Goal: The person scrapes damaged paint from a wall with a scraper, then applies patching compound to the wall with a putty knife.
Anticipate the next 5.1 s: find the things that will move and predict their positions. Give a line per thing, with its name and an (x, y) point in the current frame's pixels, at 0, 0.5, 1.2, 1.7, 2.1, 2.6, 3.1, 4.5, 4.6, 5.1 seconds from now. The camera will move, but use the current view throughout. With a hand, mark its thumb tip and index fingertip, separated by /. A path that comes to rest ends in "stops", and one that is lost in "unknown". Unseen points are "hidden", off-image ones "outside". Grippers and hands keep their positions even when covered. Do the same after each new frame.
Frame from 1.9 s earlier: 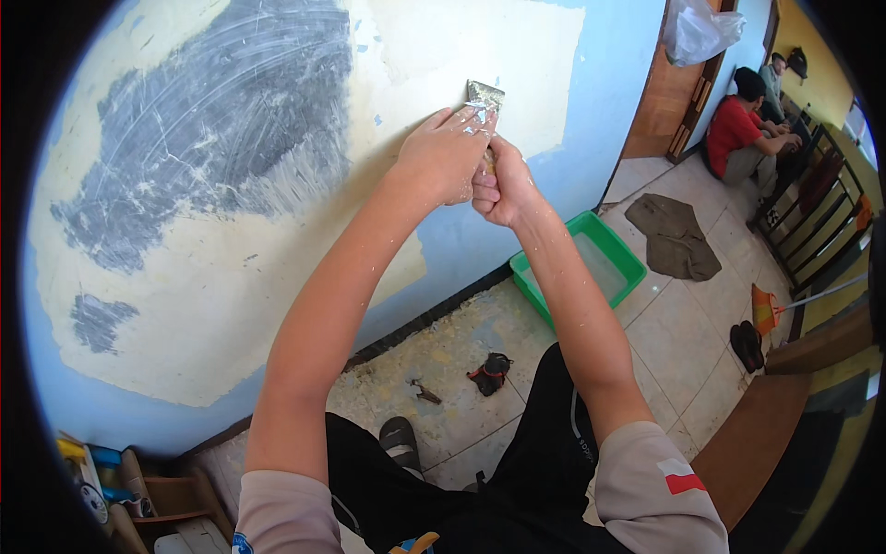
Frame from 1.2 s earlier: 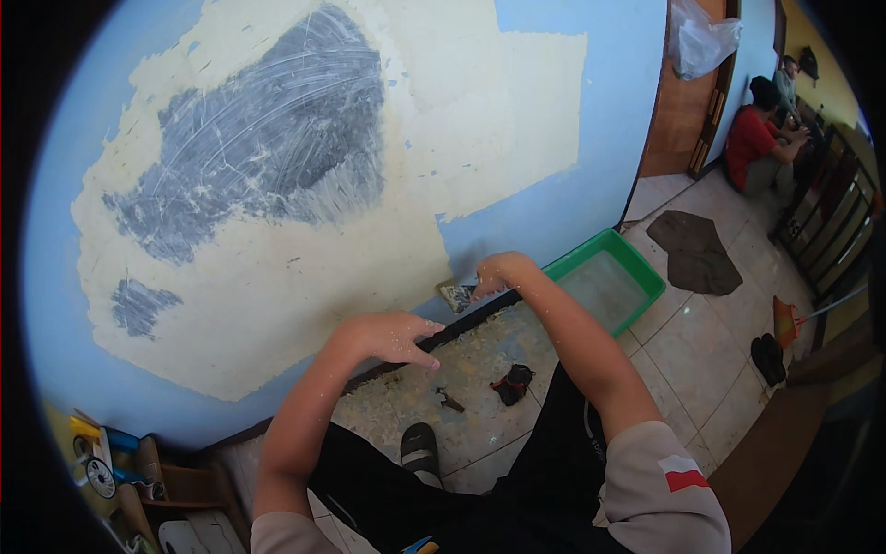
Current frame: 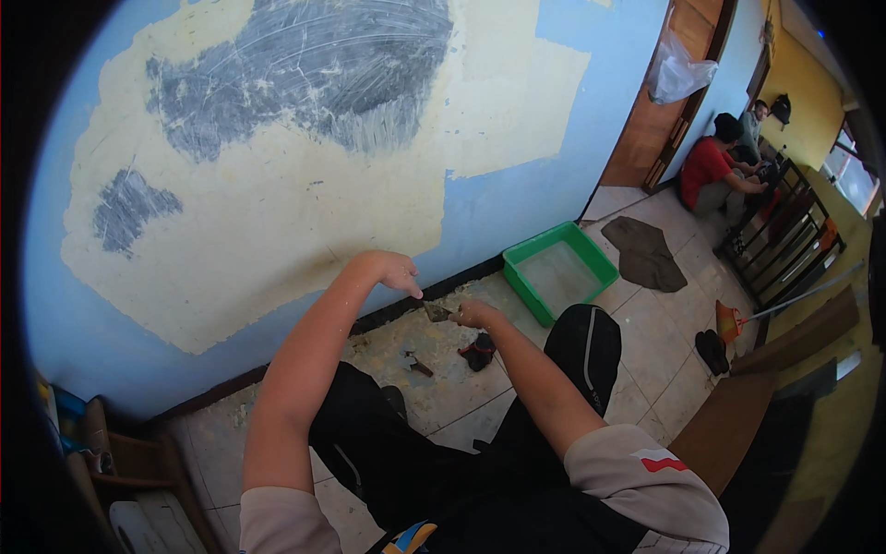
paint-flecked metal scraper: (444, 314) (455, 338) (438, 270) (446, 273) (452, 273) stops
left hand: (420, 298)/(411, 274) (423, 302)/(405, 287) (440, 264)/(437, 279) (442, 262)/(450, 274) (446, 263)/(456, 276) (447, 255)/(457, 268) (448, 259)/(457, 273) stops
right hand: (446, 319)/(461, 325) (457, 338)/(451, 357) (441, 275)/(440, 297) (449, 278)/(450, 298) (453, 279)/(454, 297) (453, 274)/(454, 294) (453, 279)/(449, 296) (451, 283)/(439, 297) stops

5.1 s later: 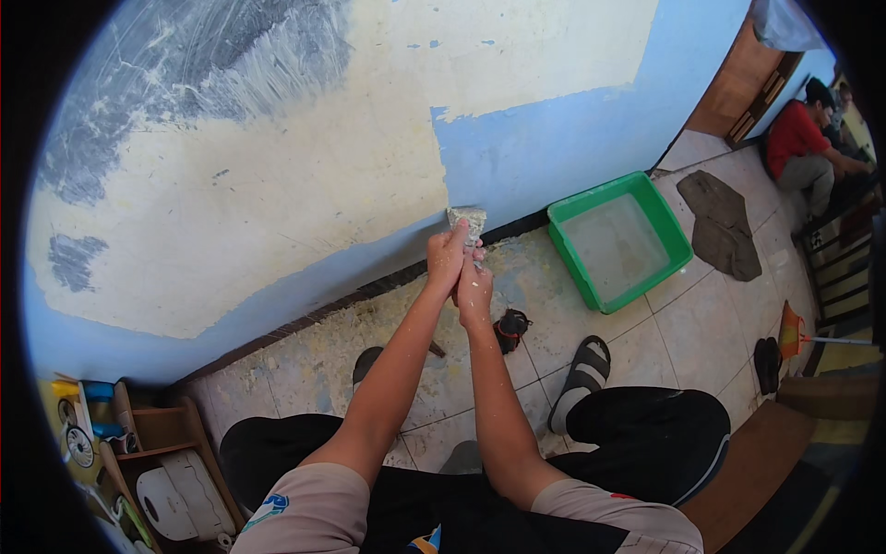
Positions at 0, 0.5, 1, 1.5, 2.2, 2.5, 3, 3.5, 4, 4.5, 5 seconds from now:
paint-flecked metal scraper: (471, 234) (476, 231) (478, 230) (481, 225) (560, 139) (558, 140) (562, 135) (557, 147) (543, 179) (536, 207) (530, 206)
left hand: (466, 220)/(470, 243) (473, 215)/(479, 232) (473, 214)/(482, 236) (443, 254)/(438, 254) (472, 279)/(468, 267) (478, 287)/(472, 274) (481, 288)/(476, 276) (488, 293)/(484, 281) (489, 299)/(485, 285) (486, 300)/(482, 287) (476, 243)/(467, 254)
right hand: (466, 252)/(453, 265) (472, 247)/(460, 267) (478, 243)/(470, 267) (478, 238)/(480, 266) (557, 154)/(553, 176) (554, 154)/(551, 172) (553, 151)/(551, 173) (550, 162)/(554, 185) (538, 195)/(543, 213) (531, 219)/(534, 234) (519, 211)/(504, 233)

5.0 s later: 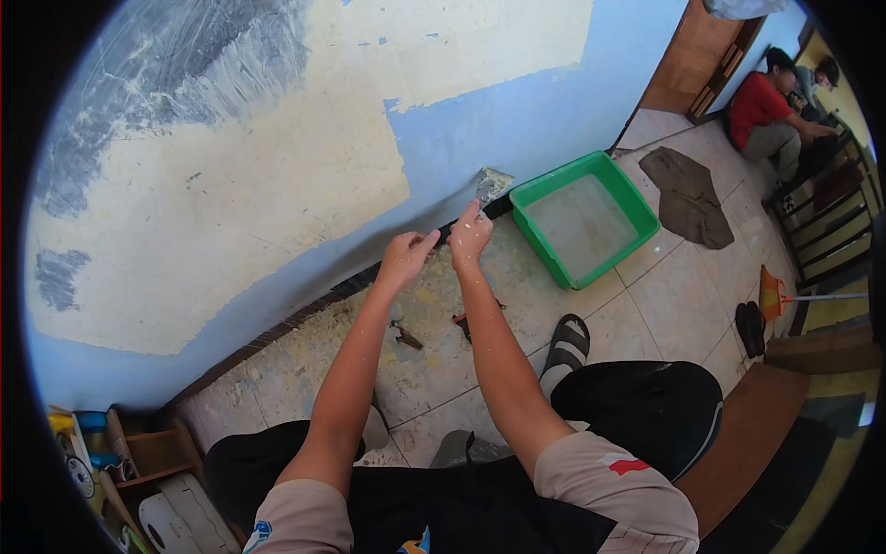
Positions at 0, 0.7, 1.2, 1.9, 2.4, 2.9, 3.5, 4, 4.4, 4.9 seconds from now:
paint-flecked metal scraper: (487, 193) (452, 209) (414, 230) (423, 223) (423, 219) (420, 214) (432, 216) stops
left hand: (438, 234)/(431, 246) (420, 223)/(421, 240) (403, 221)/(405, 246) (415, 214)/(419, 230) (414, 212)/(415, 226) (413, 208)/(409, 220) (421, 210)/(428, 221) (418, 201)/(423, 212) (416, 211)/(422, 222) (418, 210)/(425, 223)
right hand: (477, 198)/(464, 221) (444, 214)/(436, 238) (406, 236)/(399, 264) (427, 228)/(425, 255) (426, 228)/(428, 255) (421, 232)/(406, 248) (435, 222)/(440, 250) (430, 217)/(431, 242) (432, 222)/(420, 240) (432, 224)/(433, 249)

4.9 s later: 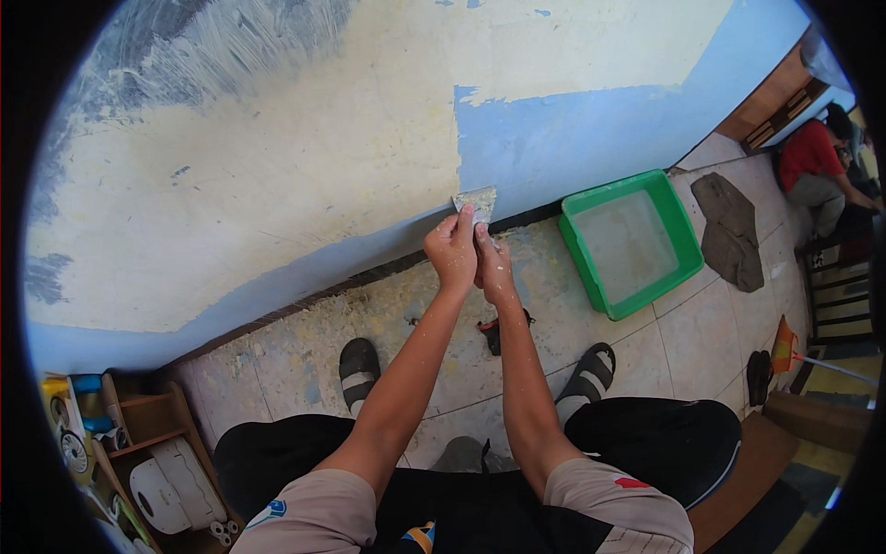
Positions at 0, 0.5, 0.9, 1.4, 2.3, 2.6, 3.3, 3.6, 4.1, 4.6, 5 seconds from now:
paint-flecked metal scraper: (479, 215) (476, 214) (469, 212) (475, 205) (480, 212) (480, 185) (483, 203) (486, 200) (482, 206) (481, 203) (476, 187)
left hand: (466, 206)/(472, 220) (465, 205)/(468, 216) (461, 203)/(454, 211) (469, 201)/(459, 212) (469, 203)/(474, 221) (471, 181)/(476, 203) (472, 193)/(481, 211) (473, 191)/(481, 208) (472, 195)/(478, 213) (472, 192)/(474, 213) (466, 184)/(472, 202)
right hand: (479, 222)/(476, 251) (475, 223)/(465, 249) (463, 227)/(436, 223) (472, 223)/(444, 218) (482, 218)/(477, 251) (483, 199)/(474, 231) (484, 212)/(475, 239) (484, 210)/(474, 239) (481, 215)/(469, 243) (483, 211)/(475, 246) (477, 204)/(471, 237)

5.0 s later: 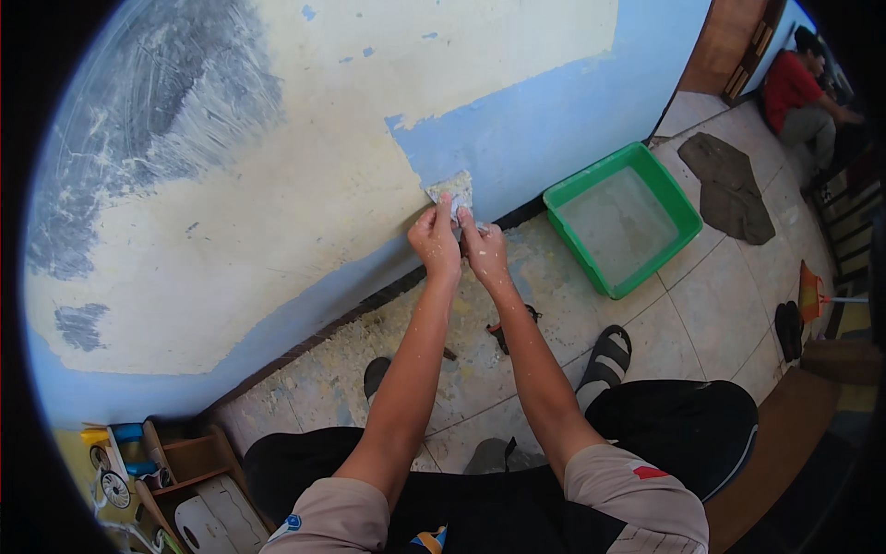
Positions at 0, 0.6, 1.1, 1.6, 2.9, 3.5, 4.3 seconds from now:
paint-flecked metal scraper: (457, 201) (462, 210) (460, 199) (455, 194) (462, 202) (461, 195) (453, 159)
left hand: (446, 200)/(456, 215) (449, 203)/(459, 216) (447, 195)/(457, 212) (444, 195)/(453, 206) (451, 192)/(457, 216) (446, 183)/(452, 208) (438, 153)/(446, 173)
right hand: (461, 216)/(464, 248) (465, 218)/(468, 252) (464, 211)/(463, 245) (464, 209)/(470, 240) (465, 209)/(462, 240) (461, 202)/(452, 228) (454, 173)/(445, 207)

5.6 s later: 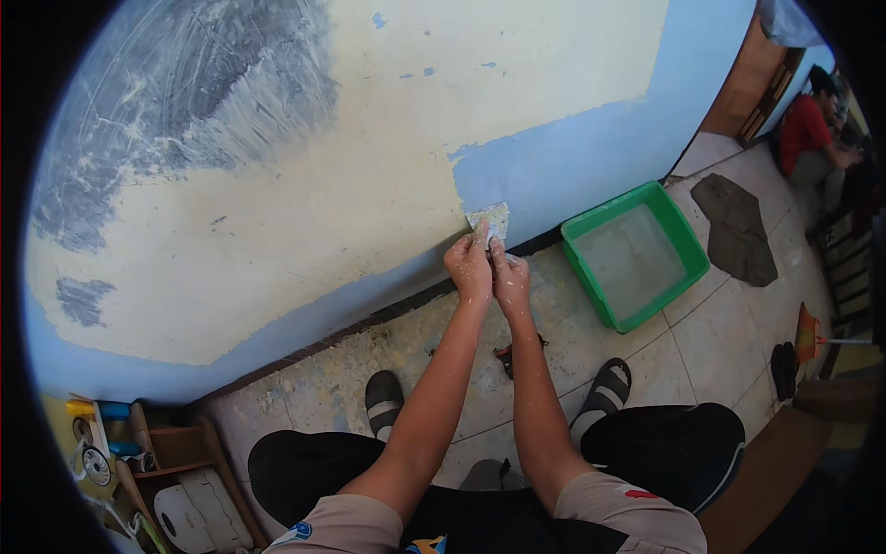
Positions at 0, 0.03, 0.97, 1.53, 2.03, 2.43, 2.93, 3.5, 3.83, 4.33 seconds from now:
paint-flecked metal scraper: (493, 230) (493, 229) (490, 223) (487, 227) (487, 204) (491, 222) (487, 221) (489, 206) (491, 204) (475, 151)
left hand: (481, 222)/(487, 243) (483, 223)/(488, 243) (477, 216)/(481, 247) (475, 220)/(473, 244) (475, 202)/(481, 227) (481, 214)/(486, 231) (475, 209)/(480, 233) (477, 194)/(485, 208) (476, 192)/(481, 205) (466, 149)/(476, 174)
right hand: (496, 239)/(484, 260) (496, 240)/(486, 260) (491, 235)/(485, 260) (483, 245)/(464, 269) (488, 224)/(480, 249) (492, 233)/(486, 258) (486, 227)/(475, 254) (489, 216)/(487, 242) (491, 210)/(484, 244) (484, 174)/(478, 211)

